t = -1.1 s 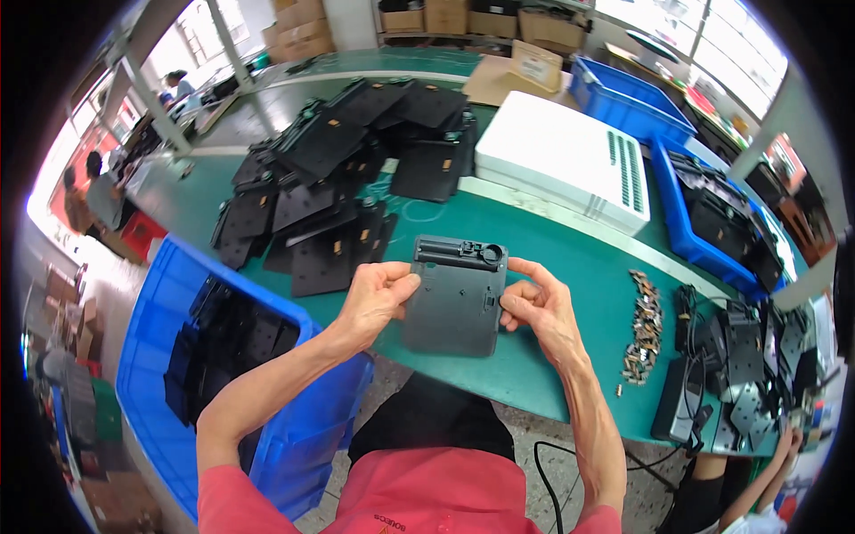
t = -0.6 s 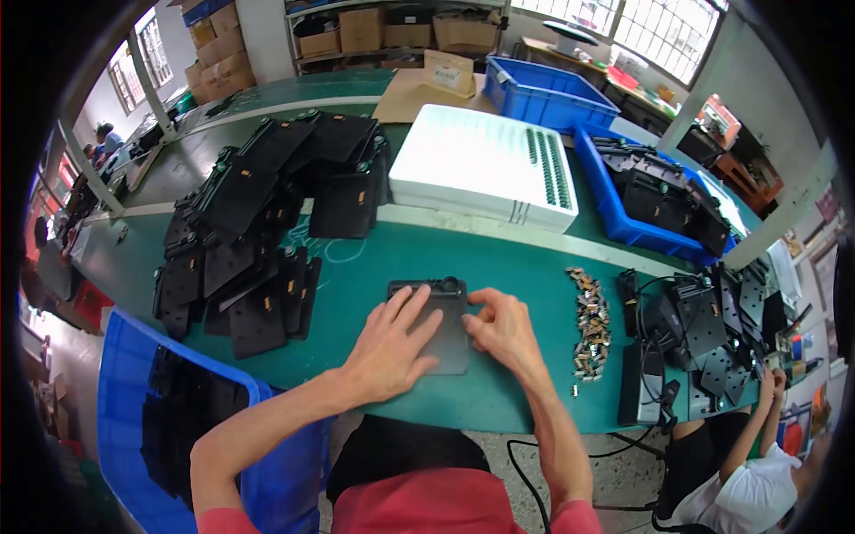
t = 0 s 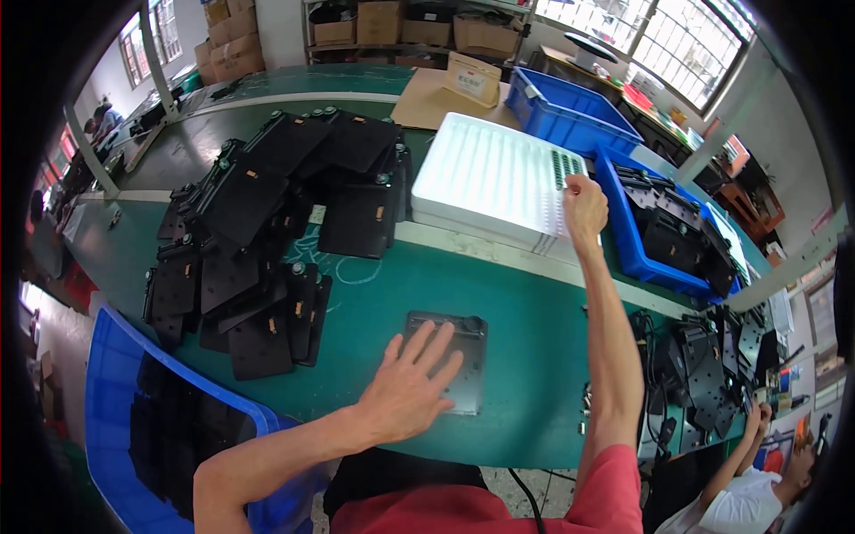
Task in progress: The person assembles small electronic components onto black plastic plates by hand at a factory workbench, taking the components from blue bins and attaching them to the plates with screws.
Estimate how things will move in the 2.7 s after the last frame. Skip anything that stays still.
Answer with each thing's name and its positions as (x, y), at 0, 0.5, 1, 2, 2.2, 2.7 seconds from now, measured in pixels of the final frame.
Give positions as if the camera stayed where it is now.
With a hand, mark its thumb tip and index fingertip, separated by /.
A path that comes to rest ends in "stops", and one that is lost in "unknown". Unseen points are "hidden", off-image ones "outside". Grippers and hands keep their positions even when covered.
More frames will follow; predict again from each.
small round green bubble level: hidden hidden (567, 172) (477, 305) stops
right hand: (573, 188)/(568, 179) (562, 184)/(558, 178) (564, 174)/(568, 167) (476, 320)/(479, 298) (470, 325)/(482, 308) (461, 323)/(481, 313)

